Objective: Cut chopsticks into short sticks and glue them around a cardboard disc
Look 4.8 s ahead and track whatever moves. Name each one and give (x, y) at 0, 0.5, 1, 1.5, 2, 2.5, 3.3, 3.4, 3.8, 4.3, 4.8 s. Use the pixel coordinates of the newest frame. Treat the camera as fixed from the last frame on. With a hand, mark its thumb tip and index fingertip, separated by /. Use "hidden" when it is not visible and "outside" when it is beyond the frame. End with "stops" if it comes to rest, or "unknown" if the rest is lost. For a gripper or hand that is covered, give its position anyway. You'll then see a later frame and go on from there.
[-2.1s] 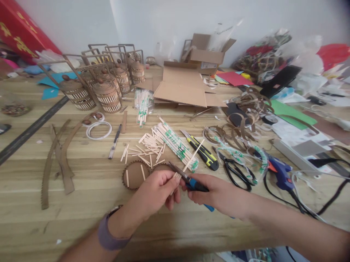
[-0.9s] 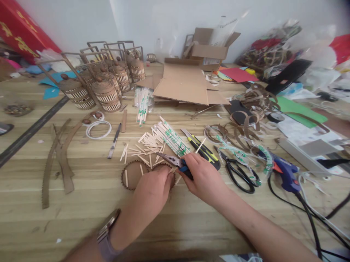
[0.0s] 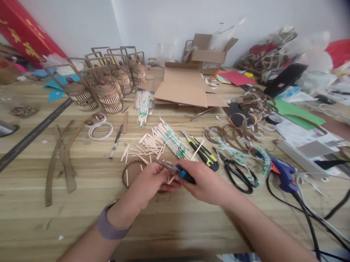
blue-handled pliers: (182, 173) (183, 166) (187, 161) (186, 167) (190, 169) (185, 189) (180, 175) (186, 174) (206, 183) (193, 183) (192, 184)
bare wooden chopstick: (195, 154) (195, 154) (195, 154) (195, 154) (202, 146) (190, 150) (167, 144) (168, 142) (177, 152) (184, 163) (183, 163)
bunch of short wooden sticks: (170, 178) (168, 169) (162, 165) (155, 158) (155, 152) (155, 152) (155, 152) (155, 152) hidden hidden hidden
left hand: (178, 165)/(174, 172) (178, 164)/(178, 170) (171, 158)/(170, 163) (160, 153)/(162, 155) (150, 145)/(150, 136) (186, 175)/(187, 192) (176, 169)/(176, 171) (176, 166)/(174, 173) (182, 172)/(181, 185) (188, 180)/(189, 194) (189, 180)/(189, 195)
right hand: (179, 177)/(179, 178) (174, 179)/(173, 159) (180, 168)/(179, 159) (190, 169)/(182, 164) (193, 163)/(183, 163) (186, 177)/(178, 176) (171, 179)/(174, 169) (176, 177)/(178, 171) (203, 197)/(197, 192) (194, 199)/(193, 195) (194, 201)/(193, 197)

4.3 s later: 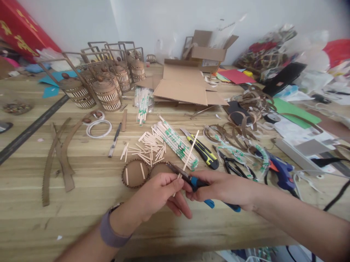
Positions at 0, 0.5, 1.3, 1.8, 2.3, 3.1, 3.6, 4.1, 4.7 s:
blue-handled pliers: (194, 182) (193, 183) (193, 182) (193, 182) (199, 165) (186, 161) (193, 167) (187, 174) (179, 170)
bare wooden chopstick: (187, 162) (187, 162) (190, 160) (189, 161) (167, 135) (199, 153) (191, 162) (189, 160) (171, 151)
left hand: (190, 178)/(190, 193) (190, 178)/(190, 194) (189, 174)/(187, 189) (187, 175)/(186, 189) (170, 157)/(167, 169) (171, 174)/(170, 180) (175, 162)/(176, 174) (189, 178)/(181, 188) (181, 167)/(178, 171)
right hand: (195, 197)/(195, 193) (195, 199)/(194, 195) (192, 198)/(188, 191) (192, 196)/(189, 191) (191, 169)/(194, 174) (180, 163)/(183, 162) (185, 168)/(181, 165) (181, 178)/(167, 159) (170, 177)/(169, 154)

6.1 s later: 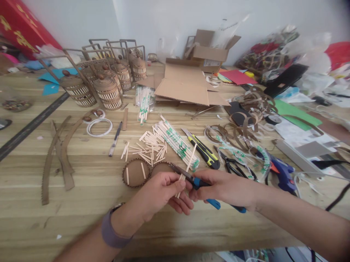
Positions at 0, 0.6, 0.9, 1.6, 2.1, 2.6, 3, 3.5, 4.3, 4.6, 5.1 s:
blue-handled pliers: (197, 183) (196, 181) (196, 183) (212, 155) (187, 162) (186, 163) (213, 164) (189, 176) (179, 173) (182, 171) (215, 182)
bare wooden chopstick: (188, 167) (187, 165) (188, 168) (177, 148) (191, 155) (193, 159) (203, 176) (178, 183) (175, 160) (176, 157) (179, 162)
bunch of short wooden sticks: (179, 183) (179, 181) (179, 181) (168, 164) (170, 165) (171, 166) (173, 166) (172, 171) (171, 179) (173, 176) (175, 172)
left hand: (194, 179)/(191, 190) (192, 178)/(186, 189) (192, 176)/(187, 189) (175, 163)/(174, 174) (168, 172)/(172, 177) (173, 172)/(172, 181) (184, 169)/(177, 181) (189, 175)/(183, 186) (182, 174)/(179, 172) (185, 171)/(180, 173) (187, 171)/(184, 175)
right hand: (194, 197)/(195, 198) (193, 196)/(191, 196) (195, 198)/(192, 197) (202, 160)/(202, 160) (181, 163)/(182, 160) (182, 163)/(185, 164) (195, 172)/(199, 173) (185, 180)/(179, 171) (168, 186)/(174, 169) (169, 182)/(176, 167) (206, 194)/(204, 193)

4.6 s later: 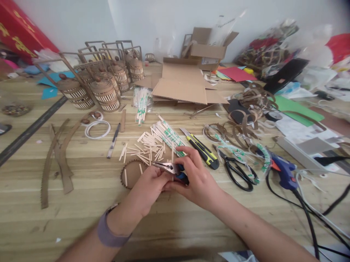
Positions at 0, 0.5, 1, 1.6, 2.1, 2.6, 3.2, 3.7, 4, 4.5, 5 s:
blue-handled pliers: (180, 172) (213, 183) (197, 182) (196, 182) (194, 182) (195, 182) (205, 159) (183, 164) (191, 160) (192, 173) (187, 167)
bare wooden chopstick: (173, 158) (177, 162) (186, 172) (186, 172) (185, 171) (186, 171) (175, 158) (175, 167) (177, 164) (177, 179) hidden
bunch of short wooden sticks: (170, 177) (172, 173) (179, 183) (179, 181) (178, 179) (178, 179) (167, 164) (170, 166) (171, 166) (166, 165) (172, 174)
left hand: (182, 172)/(178, 174) (184, 172)/(182, 176) (191, 182)/(187, 191) (191, 182)/(186, 193) (187, 177)/(184, 192) (185, 177)/(184, 192) (167, 165)/(167, 176) (162, 175)/(167, 177) (173, 169)/(173, 180) (174, 162)/(171, 170) (184, 169)/(182, 178)
right hand: (166, 183)/(173, 167) (204, 195)/(203, 194) (191, 195)/(192, 199) (189, 191)/(193, 195) (188, 196)/(188, 196) (189, 194)/(190, 194) (194, 159)/(194, 158) (180, 165)/(183, 167) (182, 161)/(186, 165) (179, 175)/(181, 178) (177, 175)/(177, 160)

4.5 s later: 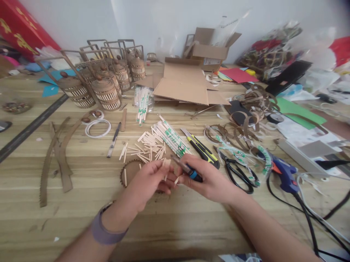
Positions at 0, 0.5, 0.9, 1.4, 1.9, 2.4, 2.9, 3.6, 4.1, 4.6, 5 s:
blue-handled pliers: (192, 174) (188, 168) (188, 167) (206, 150) (192, 156) (204, 155) (184, 172) (195, 175) (198, 179) (194, 179) (197, 175)
bunch of short wooden sticks: (166, 166) (173, 175) (171, 175) (161, 156) (150, 144) hidden hidden hidden hidden hidden hidden
clear chopstick wrapper with green print: hidden hidden hidden hidden hidden (168, 139) (157, 153) (163, 159) (166, 159) (168, 168) (174, 167)
long wooden chopstick: hidden hidden hidden hidden hidden hidden (154, 151) (158, 154) stops
long wooden chopstick: hidden hidden hidden hidden hidden hidden (153, 153) (157, 156) stops
left hand: (175, 163)/(172, 171) (185, 170)/(182, 180) (183, 168)/(180, 180) (168, 155)/(167, 163) (154, 144)/(154, 145) (158, 153)/(157, 155) (157, 147)/(155, 153) (163, 154)/(166, 161) (181, 168)/(184, 177) (156, 150)/(161, 159) (149, 145)/(152, 146)
right hand: (179, 176)/(182, 179) (177, 176)/(178, 161) (177, 174)/(177, 163) (197, 152)/(197, 148) (192, 159)/(190, 153) (195, 157)/(193, 152) (186, 174)/(178, 168) (185, 173)/(186, 176) (185, 173)/(188, 179) (183, 175)/(186, 181) (185, 174)/(190, 178)

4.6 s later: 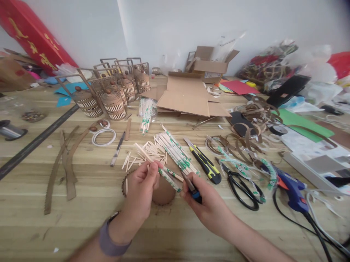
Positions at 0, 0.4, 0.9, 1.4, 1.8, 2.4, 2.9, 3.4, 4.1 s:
blue-handled pliers: (194, 192) (198, 188) (246, 181) (240, 176) (187, 189) (207, 177) (199, 182) (192, 189) (198, 193)
clear chopstick wrapper with green print: (168, 180) (175, 179) (206, 178) (233, 161) (237, 164) stops
long wooden chopstick: (160, 165) (160, 165) (141, 158) (164, 175) (169, 172) (197, 167) (180, 162) (171, 159) (162, 148)
long wooden chopstick: (159, 167) (159, 167) (143, 161) (163, 179) (169, 169) (185, 182) stops
left hand: (157, 161)/(162, 169) (151, 156)/(154, 157) (111, 143)/(115, 147) (141, 148)/(142, 155) (162, 150)/(160, 158) (183, 177)/(181, 179) (189, 184)/(188, 191) (185, 183)/(181, 178) (180, 179)/(180, 183)
right hand: (183, 187)/(187, 194) (186, 186)/(190, 191) (230, 177)/(236, 181) (223, 172)/(227, 175) (181, 190)/(185, 195) (189, 173)/(194, 184) (179, 183)/(182, 177) (177, 195)/(173, 175) (192, 198)/(186, 198)

